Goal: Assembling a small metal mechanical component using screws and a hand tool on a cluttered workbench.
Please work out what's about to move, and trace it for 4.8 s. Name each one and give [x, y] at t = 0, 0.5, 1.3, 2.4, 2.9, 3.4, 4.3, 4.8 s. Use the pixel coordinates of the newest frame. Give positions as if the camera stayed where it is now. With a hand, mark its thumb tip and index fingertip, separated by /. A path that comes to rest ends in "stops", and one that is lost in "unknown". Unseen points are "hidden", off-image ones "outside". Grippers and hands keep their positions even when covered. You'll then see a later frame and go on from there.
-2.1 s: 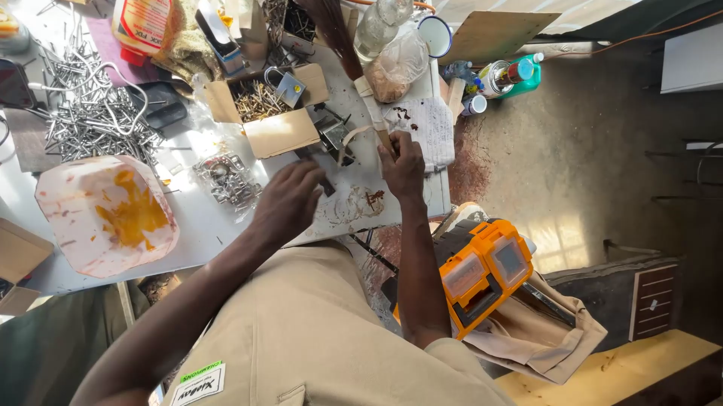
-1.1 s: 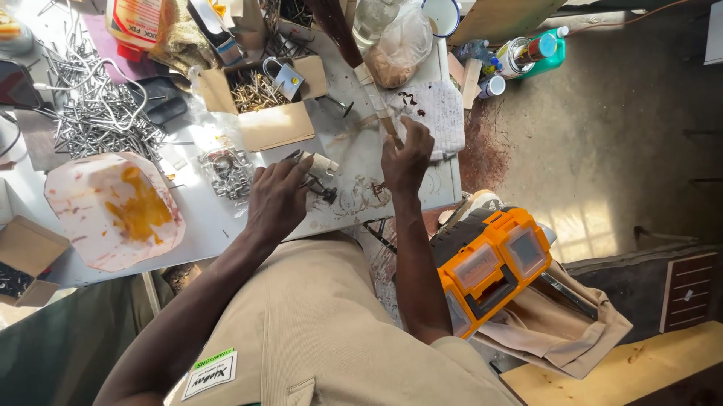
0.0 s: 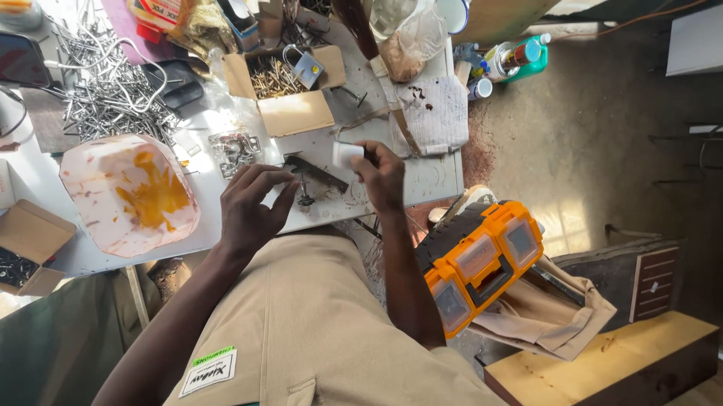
U-shaped metal clamp bracket: [348, 155] [285, 198] [243, 180] [233, 190] [232, 195] [233, 200] [238, 200] [231, 198]
clamp screw with black knob and round pad: [351, 94] [350, 93] [346, 138] [294, 164] [281, 175] [276, 176] stops
left hand: [295, 181]/[295, 175] [273, 173]/[294, 173] [274, 190]/[250, 152] [271, 199]/[248, 164] [268, 205]/[251, 171] [218, 176]/[241, 169] [239, 187]/[240, 172] [216, 180]/[235, 164]
right hand: [354, 158]/[353, 148] [357, 106]/[359, 102] [320, 145]/[335, 128] [282, 172]/[285, 162] [267, 181]/[265, 175] [260, 182]/[258, 175] [270, 183]/[260, 176] [271, 184]/[259, 169]

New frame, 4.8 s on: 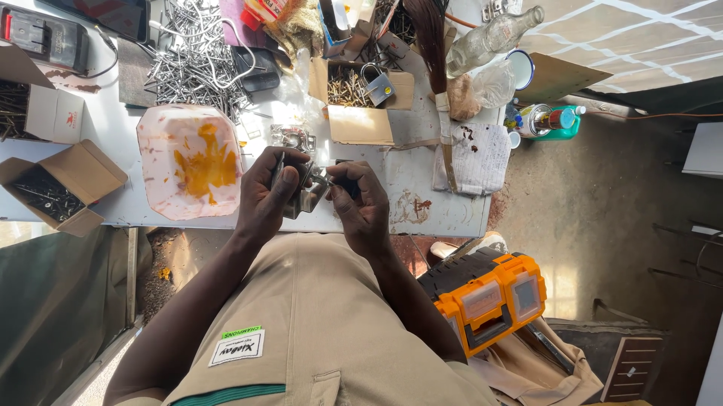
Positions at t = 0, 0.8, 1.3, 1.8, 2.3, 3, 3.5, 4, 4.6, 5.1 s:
U-shaped metal clamp bracket: [299, 189] [301, 192] [300, 191] [298, 191] [293, 176] [285, 176] [277, 174] [290, 181] [288, 174] [287, 173]
left hand: [293, 169]/[306, 158] [290, 174]/[305, 164] [289, 167]/[308, 164] [285, 160]/[308, 162] [312, 183]/[306, 156] [297, 172]/[296, 158] [280, 154]/[287, 154] [298, 166]/[299, 162] [288, 159]/[298, 155] [289, 158]/[299, 152]
right hand: [339, 185]/[331, 169] [329, 188]/[326, 186] [332, 187]/[328, 185] [333, 187]/[332, 185] [327, 210]/[343, 168] [329, 213]/[357, 166] [360, 199]/[334, 217] [329, 197]/[344, 176] [325, 203]/[360, 152] [376, 168]/[340, 196]

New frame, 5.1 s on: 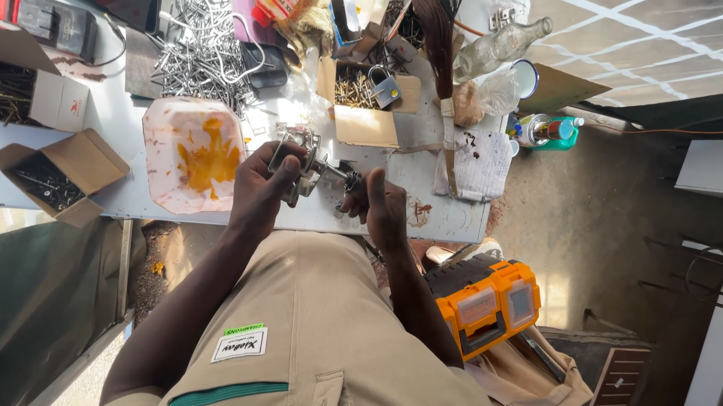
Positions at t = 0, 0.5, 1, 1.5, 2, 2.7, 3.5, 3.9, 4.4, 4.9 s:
right hand: [383, 170]/[344, 197] [335, 192]/[353, 171] [360, 183]/[364, 161] [361, 176]/[349, 205] [340, 200]/[369, 159] [335, 195]/[353, 167] [383, 168]/[347, 205] [340, 197]/[367, 156] [387, 173]/[334, 193] [322, 204]/[356, 161]

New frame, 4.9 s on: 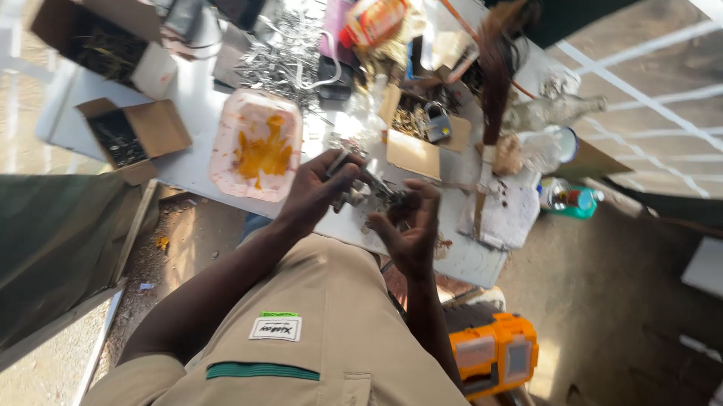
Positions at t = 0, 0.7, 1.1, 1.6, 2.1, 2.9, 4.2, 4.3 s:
left hand: [359, 165]/[364, 162] [357, 174]/[365, 168] [348, 170]/[367, 164] [353, 171]/[370, 165] [343, 171]/[374, 165] stops
right hand: [368, 214]/[408, 181] [381, 208]/[402, 191] [423, 203]/[385, 220] [403, 216]/[412, 185] [424, 208]/[394, 223] [386, 219]/[415, 194] [404, 218]/[410, 193] [375, 215]/[405, 198]

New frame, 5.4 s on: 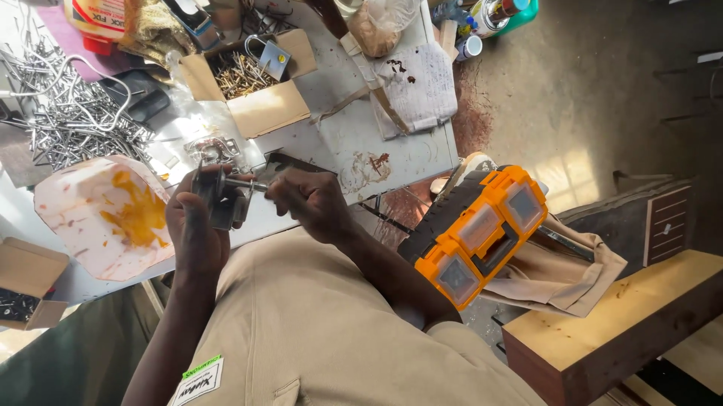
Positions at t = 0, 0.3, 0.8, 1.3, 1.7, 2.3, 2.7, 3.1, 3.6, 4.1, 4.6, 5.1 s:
U-shaped metal clamp bracket: [221, 197] [218, 197] [208, 201] [204, 200] [203, 206] [202, 202] [211, 198] [247, 190] [337, 175] [368, 218] [358, 357] outside
clamp screw with black knob and round pad: [245, 184] [246, 182] [236, 185] [232, 184] [231, 190] [231, 186] [244, 184] [281, 178] [365, 168] [401, 234] [387, 385] outside
left hand: [177, 196]/[227, 166] [174, 194]/[225, 165] [161, 201]/[210, 165] [162, 198]/[204, 162] [161, 205]/[206, 166] [162, 202]/[205, 163] [196, 194]/[211, 170] [252, 182]/[245, 163] [343, 171]/[336, 149] [381, 216]/[373, 199] [369, 366]/[371, 330] outside
right hand: [267, 182]/[275, 205] [263, 192]/[268, 178] [267, 195]/[262, 169] [253, 195]/[262, 199] [278, 174]/[267, 199] [257, 200]/[263, 181] [253, 197]/[259, 183] [297, 208]/[314, 178] [398, 182]/[391, 169] [403, 268]/[444, 254] outside outside

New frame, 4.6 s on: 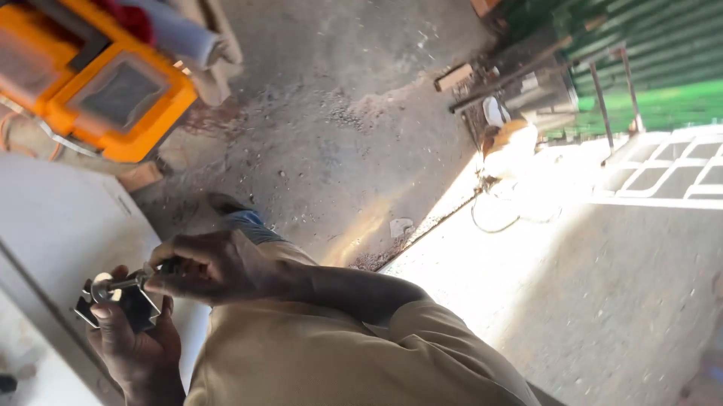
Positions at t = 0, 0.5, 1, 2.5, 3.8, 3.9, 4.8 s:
U-shaped metal clamp bracket: [122, 307] [300, 153] [451, 45] outside outside outside outside
clamp screw with black knob and round pad: [131, 281] [332, 136] [470, 30] outside outside outside outside
left hand: [101, 313]/[104, 280] [302, 145]/[284, 131] [457, 30]/[447, 37] outside outside outside outside
right hand: [154, 288]/[153, 268] [367, 155]/[370, 118] [487, 46]/[499, 25] outside outside outside outside

